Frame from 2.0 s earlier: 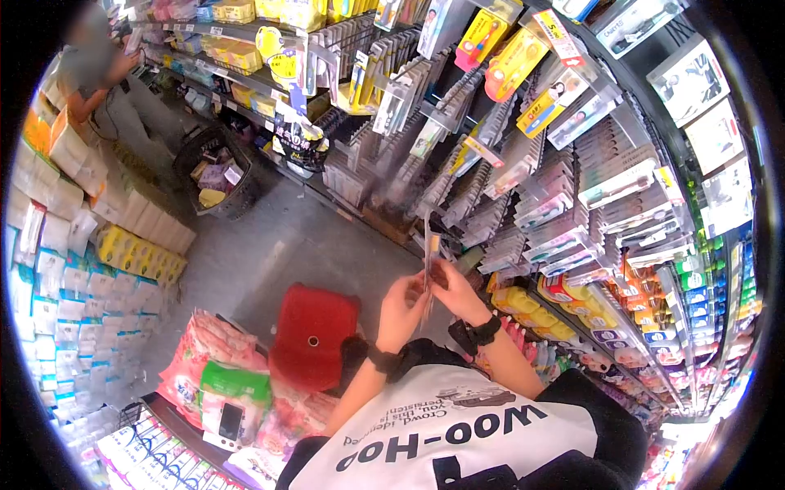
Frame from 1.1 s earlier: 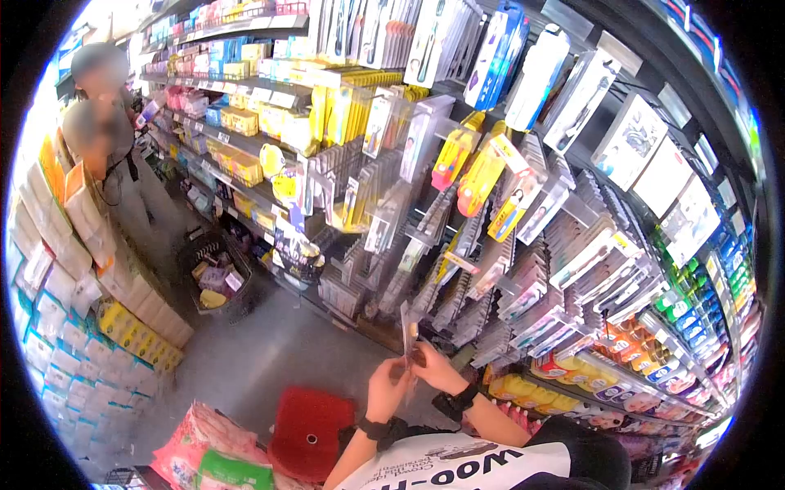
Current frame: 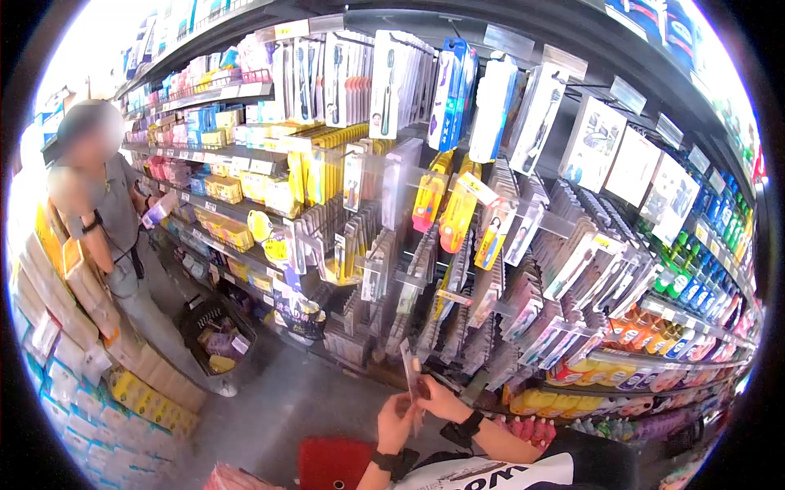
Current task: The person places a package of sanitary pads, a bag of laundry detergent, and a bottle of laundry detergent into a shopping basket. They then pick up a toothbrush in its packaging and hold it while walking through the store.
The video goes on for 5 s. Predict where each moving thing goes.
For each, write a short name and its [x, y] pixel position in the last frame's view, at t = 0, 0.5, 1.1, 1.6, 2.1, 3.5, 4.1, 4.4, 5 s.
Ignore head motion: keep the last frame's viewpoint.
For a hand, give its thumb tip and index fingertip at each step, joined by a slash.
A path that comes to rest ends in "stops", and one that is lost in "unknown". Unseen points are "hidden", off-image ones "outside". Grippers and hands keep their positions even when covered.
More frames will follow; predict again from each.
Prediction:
packaged toothbrush: [411, 380] [418, 388] [457, 390] [495, 395] [545, 401] [510, 406] [516, 417] [514, 422] [499, 426]
left hand: [414, 403]/[408, 396] [418, 405]/[411, 398] [457, 411]/[450, 404] [484, 422]/[479, 413] [526, 434]/[521, 427] [503, 437]/[495, 423] [501, 449]/[497, 435] [504, 453]/[497, 439] [496, 455]/[487, 443]
right hand: [415, 398]/[415, 375] [424, 398]/[427, 380] [460, 404]/[464, 384] [496, 405]/[497, 393] [549, 410]/[549, 403] [521, 411]/[518, 405] [523, 420]/[522, 415] [521, 425]/[518, 421] [507, 426]/[505, 423]

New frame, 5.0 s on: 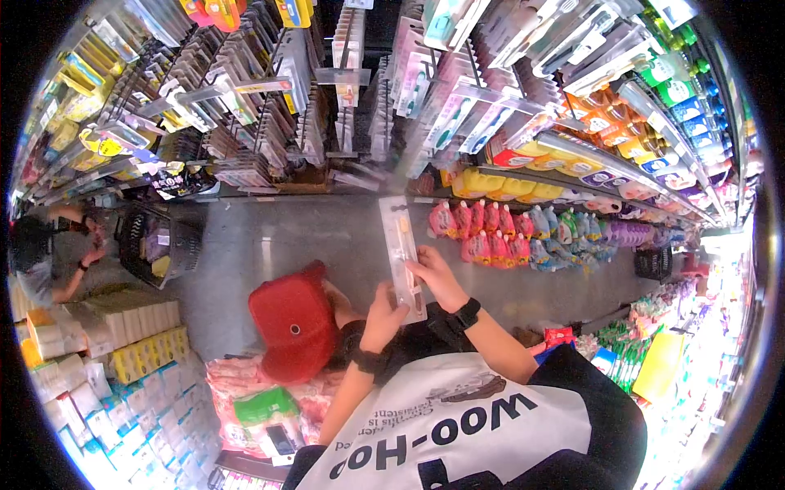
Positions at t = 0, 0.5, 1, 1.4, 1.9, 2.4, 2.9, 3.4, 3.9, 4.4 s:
packaged toothbrush: [402, 257] [385, 255] [328, 247] [291, 236] [266, 240] [238, 245] [201, 275] [185, 283] [226, 275] [270, 293]
red plastic stool: [294, 322] [294, 322] [294, 322] [294, 322] [294, 322] [294, 322] [294, 322] [294, 322] [294, 322] [278, 322]
left hand: [404, 301]/[393, 281] [384, 301]/[373, 282] [334, 292]/[325, 275] [293, 284]/[286, 267] [263, 283]/[259, 265] [242, 288]/[238, 271] [216, 302]/[213, 293] [212, 303]/[210, 303] [267, 306]/[263, 312] [281, 373]/[284, 387]
right hand: [409, 260]/[411, 250] [388, 257]/[391, 249] [328, 247]/[338, 239] [291, 240]/[300, 237] [259, 240]/[274, 234] [230, 246]/[243, 239] [197, 266]/[203, 264] [184, 279]/[190, 274] [219, 269]/[227, 267] [268, 289]/[274, 283]

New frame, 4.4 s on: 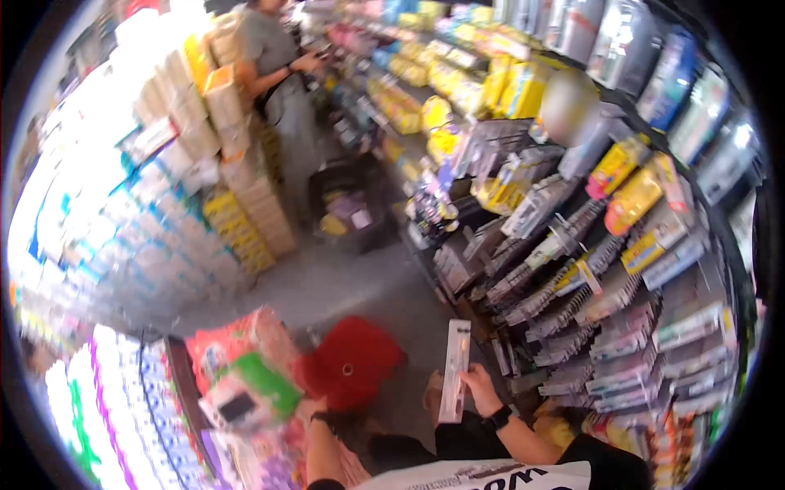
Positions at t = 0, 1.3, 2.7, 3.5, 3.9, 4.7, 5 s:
packaged toothbrush: [455, 371] [462, 397] [388, 340] [384, 323] [400, 315] [392, 314] [358, 308]
red plastic stool: [350, 364] [383, 367] [405, 357] stops
clear plastic water bottle: [323, 335] [323, 335] [323, 335] [323, 335] [323, 335] [311, 336] [249, 366]
left hand: [326, 395]/[309, 401] [365, 396]/[345, 393] [383, 379]/[384, 377] [319, 348]/[314, 350] [338, 341]/[329, 350] [321, 329]/[309, 332] [258, 352]/[246, 358]
right hand: [462, 369]/[462, 369] [466, 398]/[466, 398] [392, 340]/[395, 343] [386, 322]/[389, 323] [399, 311]/[405, 313] [392, 308]/[397, 308] [361, 300]/[362, 301]

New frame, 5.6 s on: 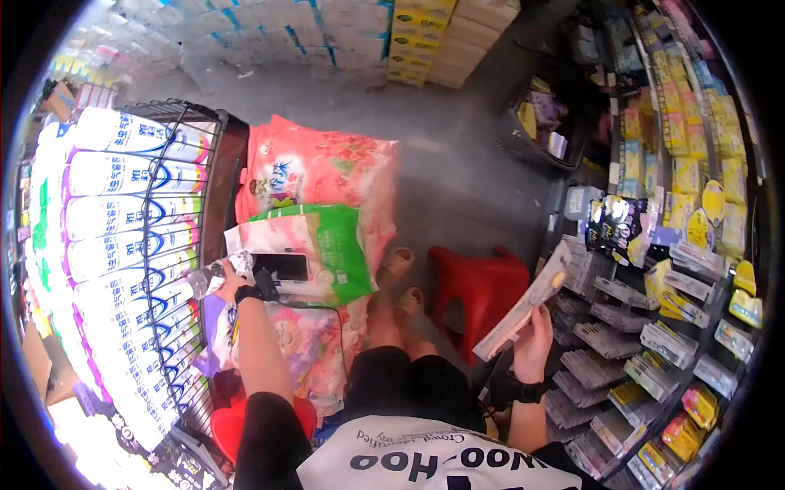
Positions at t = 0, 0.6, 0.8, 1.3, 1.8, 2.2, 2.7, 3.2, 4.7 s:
packaged toothbrush: [527, 304] [584, 347] [598, 392] [621, 415] [695, 329] [688, 291] [676, 298] [671, 313] [642, 349]
left hand: [221, 257]/[216, 270] [279, 233]/[273, 244] [381, 230]/[372, 226] [575, 286]/[566, 269] [637, 188]/[631, 180] [652, 208]/[649, 205] [672, 266]/[663, 268] [662, 288]/[657, 287] [632, 330]/[629, 328]
right hand: [539, 308]/[534, 299] [591, 357]/[586, 347] [602, 403]/[598, 388] [621, 426]/[619, 412] [696, 343]/[687, 332] [693, 303]/[680, 296] [681, 312]/[671, 302] [673, 331]/[666, 319] [641, 368]/[641, 358]

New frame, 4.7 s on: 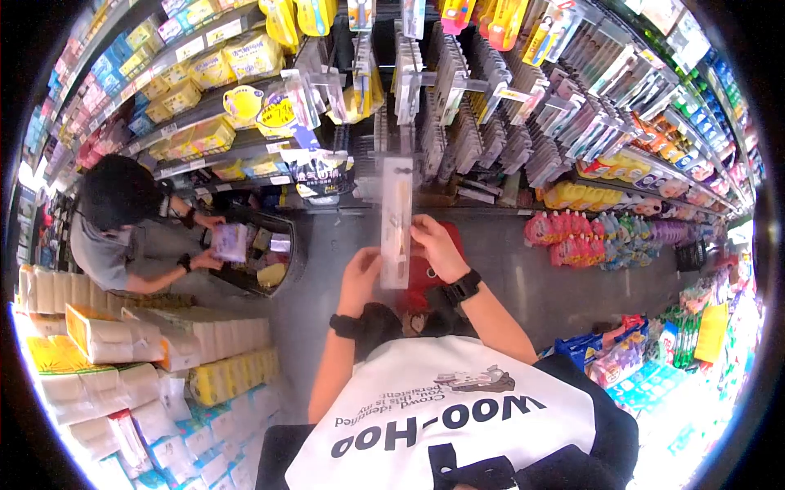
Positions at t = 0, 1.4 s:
packaged toothbrush: [396, 223] [342, 125]
left hand: [380, 256]/[382, 250] [326, 152]/[329, 148]
right hand: [413, 224]/[405, 220] [348, 126]/[347, 126]

